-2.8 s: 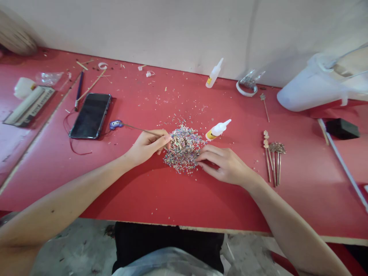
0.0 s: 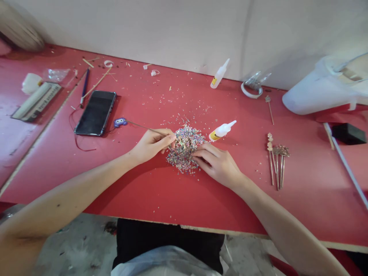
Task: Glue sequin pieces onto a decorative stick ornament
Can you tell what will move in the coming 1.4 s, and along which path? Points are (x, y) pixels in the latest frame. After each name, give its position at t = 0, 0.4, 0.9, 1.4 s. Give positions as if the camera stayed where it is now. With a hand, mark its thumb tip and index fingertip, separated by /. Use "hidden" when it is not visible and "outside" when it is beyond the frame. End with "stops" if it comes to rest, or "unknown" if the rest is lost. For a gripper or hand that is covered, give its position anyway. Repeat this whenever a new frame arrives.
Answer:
metal stick ornament with decorative head: (159, 133) (159, 133) (164, 140) (167, 143)
small sequin piece: hidden (195, 157) (202, 153) (200, 155)
left hand: (176, 136)/(172, 149) (176, 136)/(172, 149) (183, 145)/(179, 158) (185, 146)/(180, 161)
right hand: (196, 157)/(192, 157) (199, 161)/(198, 161) (204, 156)/(205, 157) (203, 157)/(203, 160)

